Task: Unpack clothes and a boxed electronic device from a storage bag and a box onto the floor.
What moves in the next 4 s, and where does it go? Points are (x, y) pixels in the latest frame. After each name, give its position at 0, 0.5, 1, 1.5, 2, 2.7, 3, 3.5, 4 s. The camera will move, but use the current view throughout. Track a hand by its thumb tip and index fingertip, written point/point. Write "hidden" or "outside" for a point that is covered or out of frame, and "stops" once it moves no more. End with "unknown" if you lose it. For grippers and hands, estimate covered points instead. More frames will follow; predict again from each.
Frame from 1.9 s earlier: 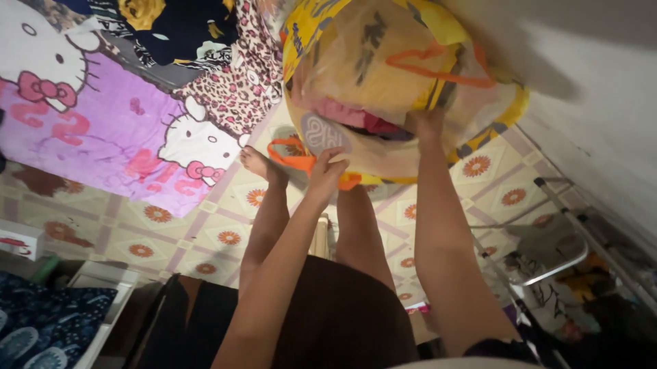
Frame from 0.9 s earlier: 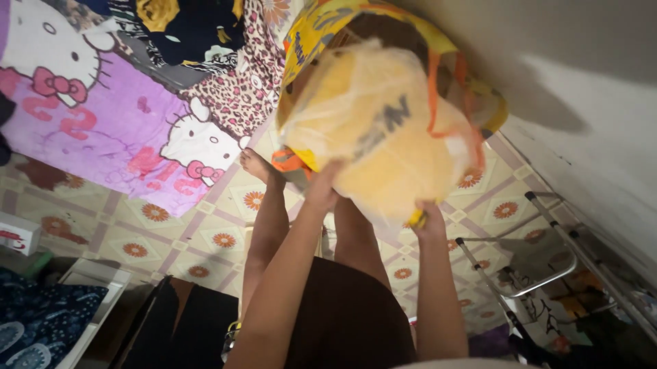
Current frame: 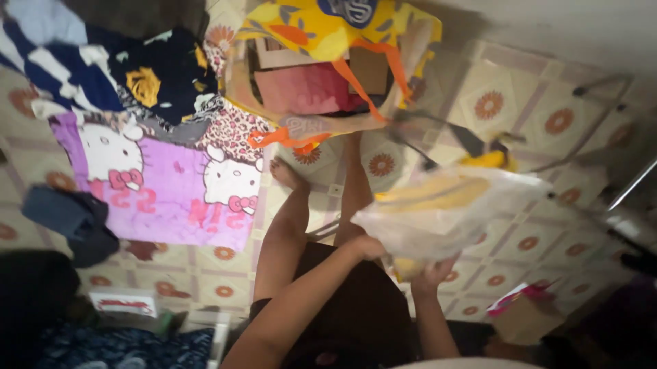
yellow patterned storage bag: (331, 67) (331, 67) (331, 67) (330, 83) (340, 89) (324, 82) stops
yellow backpack in plastic wrap: (447, 210) (473, 162) (464, 99) stops
flat brown cardboard box: (370, 72) (370, 72) (370, 72) (367, 55) (368, 63) (275, 190) (235, 270) outside outside
phone case with white packet: hidden hidden hidden hidden hidden hidden hidden (148, 352) (124, 348)
left hand: (402, 245)/(408, 232) (424, 217)/(431, 197) (364, 164)/(366, 148) (330, 158)/(333, 158) (336, 135)/(326, 135) (225, 205)/(265, 174) (191, 274)/(213, 239) outside/(133, 338) outside
right hand: (419, 252)/(450, 234) (441, 215)/(473, 207) (431, 158)/(439, 144) (365, 84)/(375, 74) (368, 82)/(381, 77) (303, 229)/(307, 197) (258, 338)/(264, 290) outside outside

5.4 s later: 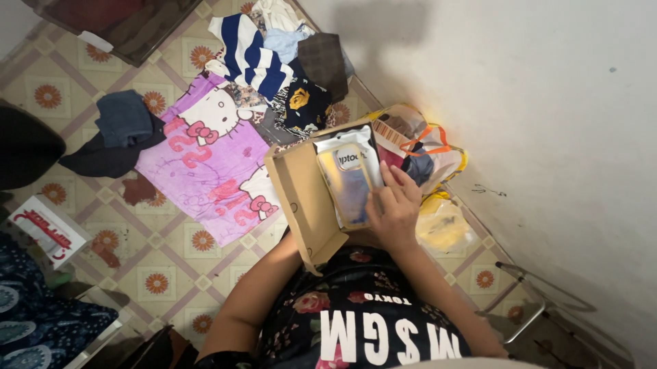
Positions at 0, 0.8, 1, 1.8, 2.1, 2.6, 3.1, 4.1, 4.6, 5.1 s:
flat brown cardboard box: (326, 195) (315, 188) (311, 193) (324, 193) (327, 194) (356, 192) (354, 197) (403, 246) (400, 252) (441, 204)
phone case with white packet: (349, 179) (318, 173) (331, 175) (340, 175) (343, 176) hidden hidden hidden hidden hidden
left hand: (299, 190)/(321, 184) (294, 197)/(313, 189) (294, 199)/(312, 190) (321, 179)/(334, 171) (325, 177)/(337, 169) (343, 193)/(336, 170) (369, 203)/(362, 177) (486, 256)/(482, 244) (439, 257)/(419, 242) (419, 238)/(402, 229)
right hand: (370, 193)/(376, 191) (338, 214)/(336, 196) (354, 196)/(357, 169) (339, 193)/(363, 155) (338, 184)/(366, 143) (370, 188)/(371, 170) (399, 218)/(420, 189) (502, 259)/(498, 254) (456, 278)/(446, 279) (462, 273)/(458, 276)

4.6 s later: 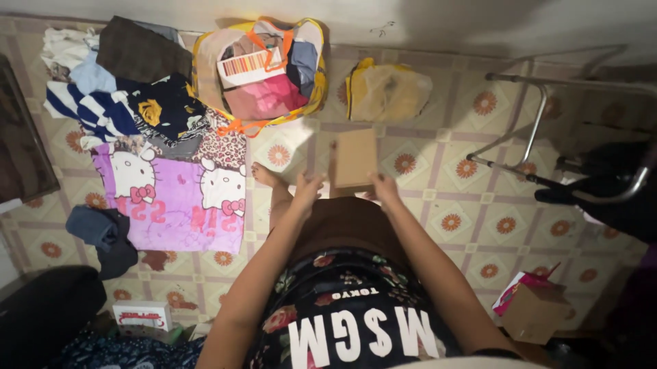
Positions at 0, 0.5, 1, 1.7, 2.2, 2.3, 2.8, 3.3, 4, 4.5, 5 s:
yellow patterned storage bag: (260, 74) (260, 74) (260, 74) (253, 62) (275, 100) stops
flat brown cardboard box: (354, 159) (369, 72) stops
bundle of pink, beige and striped clothes: (265, 98) (265, 98) (265, 98) (265, 98) (265, 94) (274, 98) (285, 102) (289, 109) (298, 141) (278, 162) (163, 142)
bundle of blue, white and floral clothes: (302, 67) (302, 67) (302, 67) (302, 67) (311, 57) (314, 58) (321, 88) (328, 113) (329, 106) (296, 114) (186, 67)
left hand: (323, 174)/(308, 168) (288, 175)/(281, 172) (276, 174)/(282, 171) (243, 127)/(245, 126) (268, 101)/(247, 91) (266, 101)/(244, 94) (259, 83)/(243, 80) (263, 97)/(257, 98) (262, 154)/(259, 147) (221, 207)/(225, 192) (62, 201)/(75, 185)
right hand: (371, 171)/(369, 176) (395, 150)/(400, 152) (348, 154)/(354, 152) (299, 97)/(303, 95) (293, 89)/(301, 67) (293, 87)/(301, 61) (289, 78)/(290, 46) (293, 93)/(297, 75) (290, 125)/(297, 115) (216, 169)/(213, 154) (9, 118)/(3, 108)

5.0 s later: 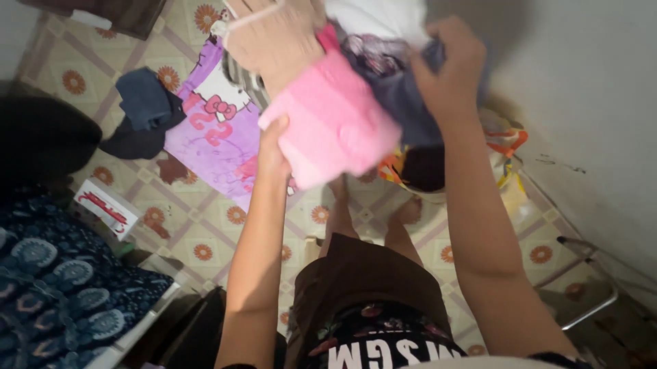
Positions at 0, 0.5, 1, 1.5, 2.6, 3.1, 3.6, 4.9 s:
bundle of pink, beige and striped clothes: (313, 97) (305, 40) (295, 67) stops
bundle of blue, white and floral clothes: (411, 67) (389, 72) (389, 72) (389, 72) (389, 72) (389, 72) (389, 72) hidden
bundle of black and yellow clothes: (423, 167) (423, 167) (423, 167) (423, 167) (404, 166) (409, 171) (433, 194) (365, 51)
peach garment: hidden hidden hidden hidden hidden hidden (467, 210) (405, 112)
white card with colored stripes: hidden (483, 132) (483, 132) (483, 132) (483, 132) (483, 132) (500, 144) hidden
left hand: (285, 124)/(291, 109) (261, 5)/(271, 6) (323, 128)/(324, 130) (395, 201)/(393, 202) (391, 151)/(383, 131) (411, 157)/(401, 147) (424, 188)/(424, 168) (313, 31)/(298, 22)
right hand: (416, 52)/(433, 44) (429, 130)/(431, 125) (404, 216)/(407, 211) (447, 233)/(449, 229) (424, 172)/(454, 157) (427, 169)/(438, 161) (461, 205)/(473, 197) (398, 45)/(413, 40)

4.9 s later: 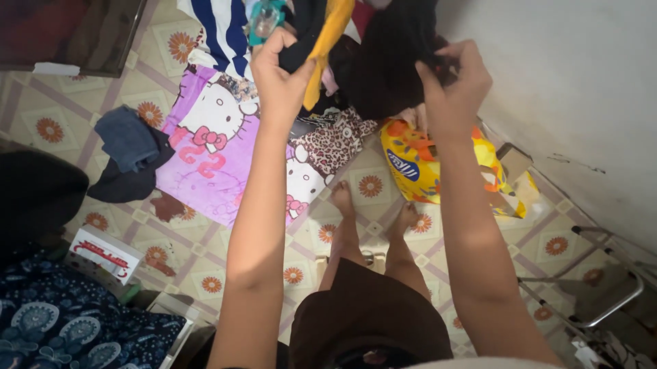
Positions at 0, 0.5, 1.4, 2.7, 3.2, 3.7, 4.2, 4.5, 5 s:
yellow patterned storage bag: (436, 164) (436, 164) (456, 150) (469, 161) (470, 159) (429, 164) stops
bundle of black and yellow clothes: (364, 56) (335, 77) stops
olive patterned cloth: hidden (442, 135) (442, 135) (428, 159) (441, 161) (517, 159) (583, 109) hidden hidden
peach garment: (413, 117) (404, 95) (404, 95) (404, 95) (404, 95) (453, 91) (406, 99) (352, 80) (327, 109)
left hand: (312, 56)/(293, 49) (321, 107)/(311, 85) (399, 173)/(398, 166) (398, 155)/(404, 149) (398, 156)/(397, 155) (420, 188)/(434, 152) (359, 229)/(357, 212) (304, 241)/(302, 225) (301, 225)/(296, 209)
right hand: (420, 64)/(440, 56) (368, 131)/(394, 88) (427, 179)/(438, 169) (432, 151)/(433, 150) (446, 166)/(454, 162) (475, 210)/(477, 200) (537, 77)/(546, 57) outside unknown

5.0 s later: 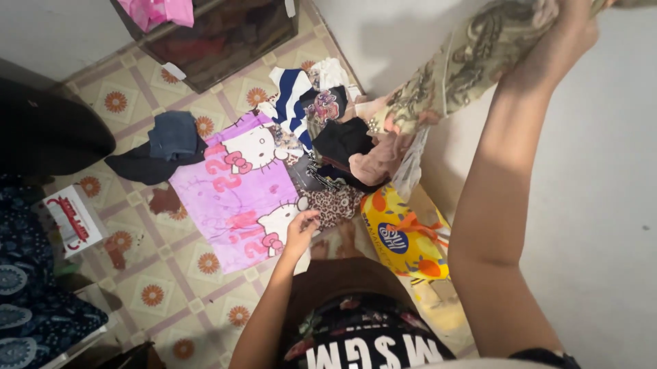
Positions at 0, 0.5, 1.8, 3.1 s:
olive patterned cloth: (483, 51) (444, 59) (448, 40) (353, 147)
peach garment: (382, 149) (368, 85) hidden (322, 109)
left hand: (317, 221)/(318, 211) (358, 163)/(355, 145) (344, 100)/(344, 91) (275, 257)/(277, 260)
right hand: outside/(557, 10) (472, 25)/(469, 11) (484, 77)/(488, 60) (321, 241)/(316, 236)

